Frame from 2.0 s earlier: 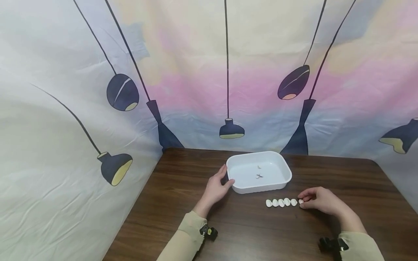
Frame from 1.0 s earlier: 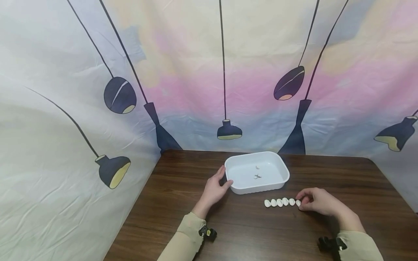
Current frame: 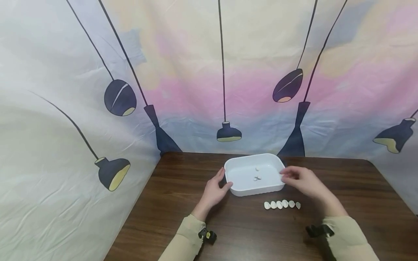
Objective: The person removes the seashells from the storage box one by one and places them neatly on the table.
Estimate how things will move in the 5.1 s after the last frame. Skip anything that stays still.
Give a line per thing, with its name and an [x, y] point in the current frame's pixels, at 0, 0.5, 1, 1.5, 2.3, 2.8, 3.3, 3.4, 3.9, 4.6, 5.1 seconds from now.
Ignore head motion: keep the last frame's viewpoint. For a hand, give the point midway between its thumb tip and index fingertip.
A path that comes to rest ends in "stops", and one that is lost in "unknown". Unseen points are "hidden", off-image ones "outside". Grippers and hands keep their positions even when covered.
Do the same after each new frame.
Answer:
white seashell: [257, 168] [257, 168] [257, 168] [257, 169] [261, 168] [274, 169] [289, 178] [292, 182] [303, 196] [305, 205] [305, 205]
right hand: [276, 178] [255, 173] [252, 171] [252, 172] [255, 168] [268, 169] [284, 180] [287, 183] [297, 198] [301, 209] [300, 208]

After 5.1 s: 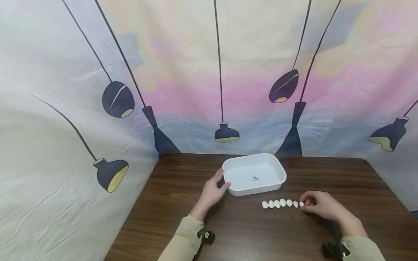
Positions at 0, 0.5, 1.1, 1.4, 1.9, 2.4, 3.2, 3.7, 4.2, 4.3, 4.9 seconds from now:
right hand: [297, 207] [297, 207] [297, 207] [297, 207] [296, 197] [256, 173] [253, 181] [252, 179] [254, 181] stops

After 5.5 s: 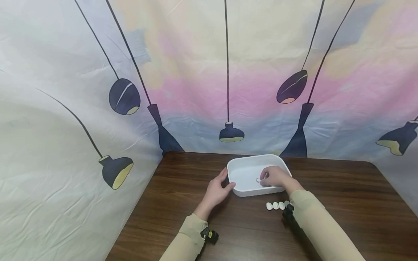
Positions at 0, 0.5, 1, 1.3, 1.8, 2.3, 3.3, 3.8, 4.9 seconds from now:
small white seashell: [262, 181] [262, 180] [267, 169] [285, 174] [313, 201] [312, 206] stops
right hand: [257, 183] [258, 182] [262, 171] [280, 176] [307, 202] [307, 208] stops

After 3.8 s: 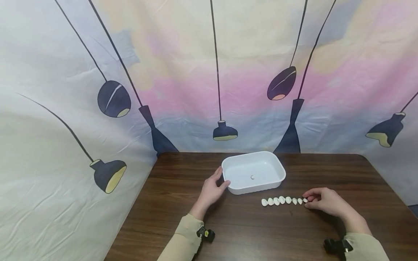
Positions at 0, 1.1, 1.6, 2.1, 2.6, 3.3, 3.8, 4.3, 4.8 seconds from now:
small round white seashell: [253, 177] [253, 177] [253, 177] [253, 177] [253, 176] [254, 178] [254, 178] [267, 166] [303, 188]
right hand: [300, 202] [301, 203] [274, 177] [247, 178] [248, 179] [250, 181] [249, 181] [262, 167] [298, 191]

